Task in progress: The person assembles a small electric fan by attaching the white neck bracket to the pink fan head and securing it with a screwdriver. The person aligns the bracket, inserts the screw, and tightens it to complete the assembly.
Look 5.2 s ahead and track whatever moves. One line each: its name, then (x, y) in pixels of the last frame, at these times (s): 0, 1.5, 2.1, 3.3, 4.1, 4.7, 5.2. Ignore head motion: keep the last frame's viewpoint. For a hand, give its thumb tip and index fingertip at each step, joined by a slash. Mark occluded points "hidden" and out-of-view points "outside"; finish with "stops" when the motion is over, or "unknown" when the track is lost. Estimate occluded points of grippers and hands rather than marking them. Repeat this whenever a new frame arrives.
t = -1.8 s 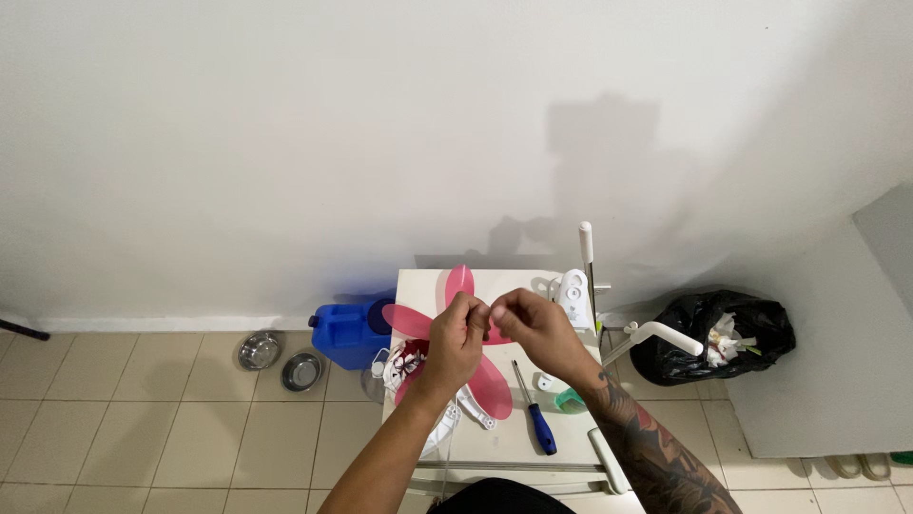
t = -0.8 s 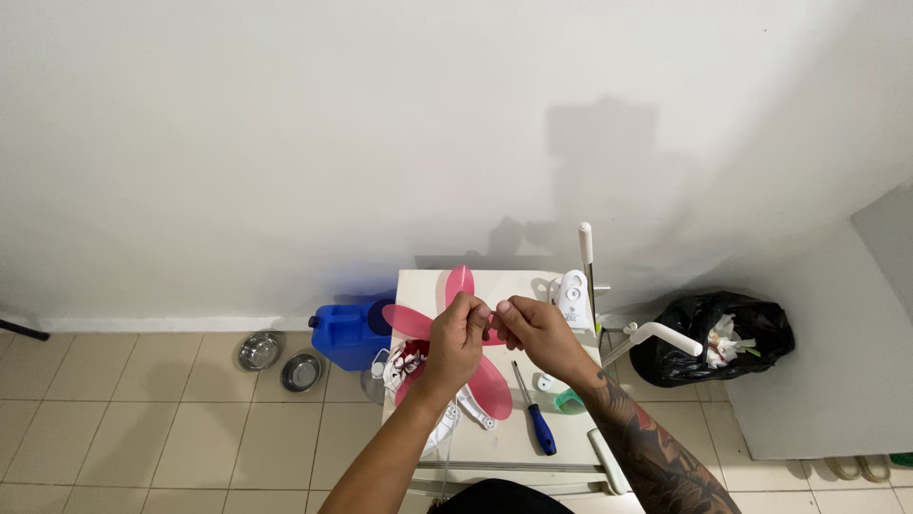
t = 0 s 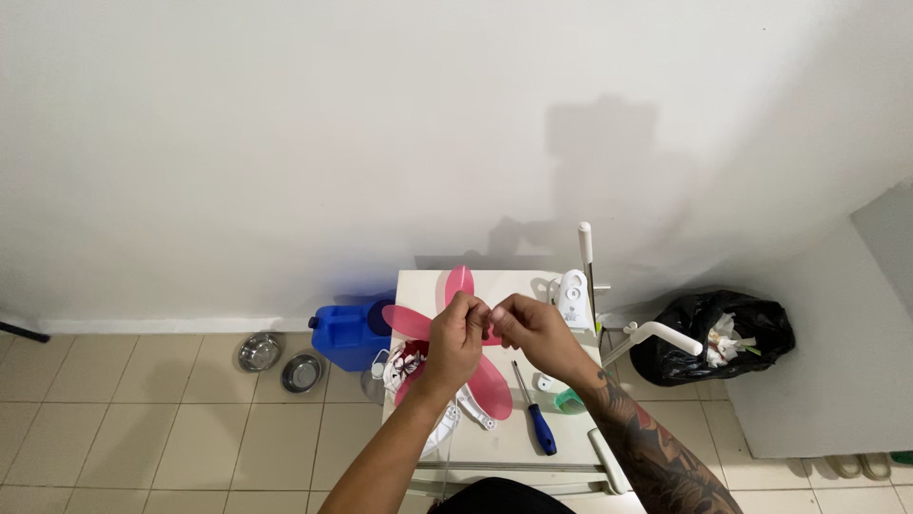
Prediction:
white neck bracket half: (472, 405) (472, 405) (472, 405) (472, 405) (472, 405) (448, 298) (447, 251)
small metal screw: (491, 314) (492, 314) (490, 312) (491, 326) (490, 350) hidden hidden
left hand: (487, 305)/(481, 315) (489, 308)/(484, 316) (486, 307)/(483, 317) (448, 321)/(451, 322) (472, 394)/(475, 392) (474, 400)/(475, 395) (489, 395)/(486, 395)
right hand: (495, 313)/(494, 326) (496, 317)/(498, 313) (498, 316)/(495, 314) (495, 333)/(496, 326) (491, 354)/(492, 352) (496, 360)/(493, 363) (488, 358)/(485, 358)

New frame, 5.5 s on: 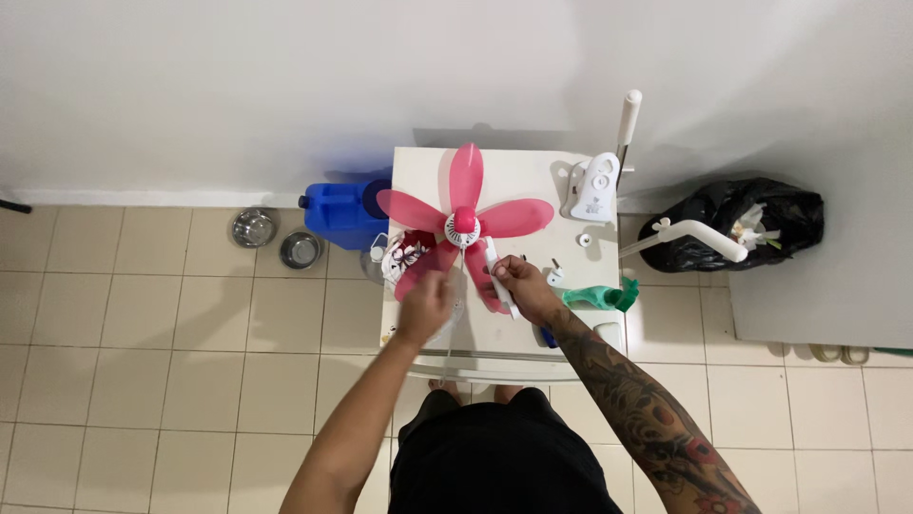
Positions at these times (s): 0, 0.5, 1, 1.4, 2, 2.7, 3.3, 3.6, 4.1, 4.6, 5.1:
white neck bracket half: (499, 280) (490, 286) (473, 267) (457, 229) (455, 192) (449, 195) (450, 200) (449, 196) (454, 197) (457, 203) (462, 207)
white neck bracket half: (438, 334) (443, 315) (430, 289) (439, 280) (450, 272) (449, 305) (449, 309) (449, 304) (459, 311) stops
left hand: (452, 289)/(448, 286) (440, 336)/(431, 325) (449, 286)/(440, 299) (452, 264)/(443, 288) (459, 266)/(459, 268) (450, 299)/(457, 304) (455, 308)/(458, 312) (456, 301)/(460, 307) (469, 313)/(469, 314) stops
right hand: (499, 268)/(493, 273) (498, 281)/(494, 283) (494, 275)/(489, 279) (478, 277)/(473, 280) (479, 271)/(474, 273) (484, 267)/(479, 270) stops

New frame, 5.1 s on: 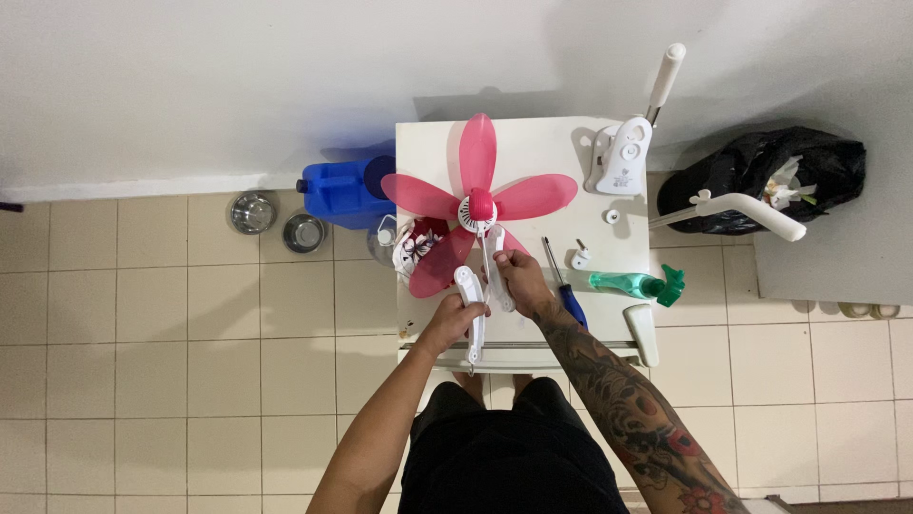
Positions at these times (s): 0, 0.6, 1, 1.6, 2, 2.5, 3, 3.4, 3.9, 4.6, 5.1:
white neck bracket half: (474, 311) (472, 310) (470, 308) (466, 272) (468, 270) (472, 271) (474, 271) (472, 269) (472, 269) (462, 278) (466, 280)
left hand: (483, 307)/(486, 313) (481, 304)/(484, 314) (480, 302)/(482, 308) (480, 256)/(470, 276) (475, 249)/(473, 259) (475, 262)/(469, 270) (477, 265)/(469, 274) (476, 263)/(469, 271) (475, 263)/(473, 270) (458, 266)/(472, 275) (460, 267)/(479, 272)

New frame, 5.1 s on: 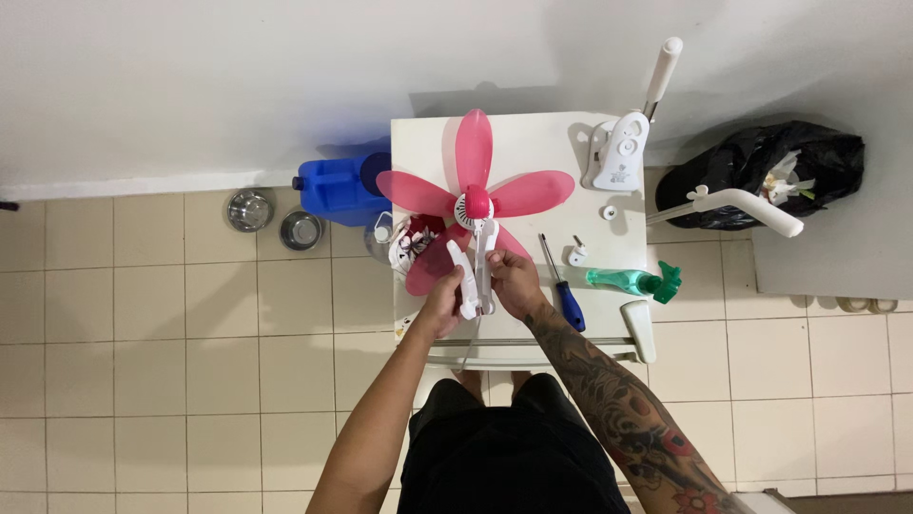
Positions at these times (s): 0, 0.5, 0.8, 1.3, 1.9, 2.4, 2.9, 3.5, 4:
white neck bracket half: (465, 278) (465, 279) (467, 271) (472, 266) (471, 267) (471, 267) (471, 267) (467, 263) (465, 260)
left hand: (458, 265)/(477, 270) (464, 267)/(471, 281) (470, 264)/(460, 275) (476, 259)/(466, 266) (472, 260)/(465, 273) (472, 260)/(471, 270) (476, 259)/(475, 267) (490, 269)/(477, 266) (482, 267)/(472, 273)

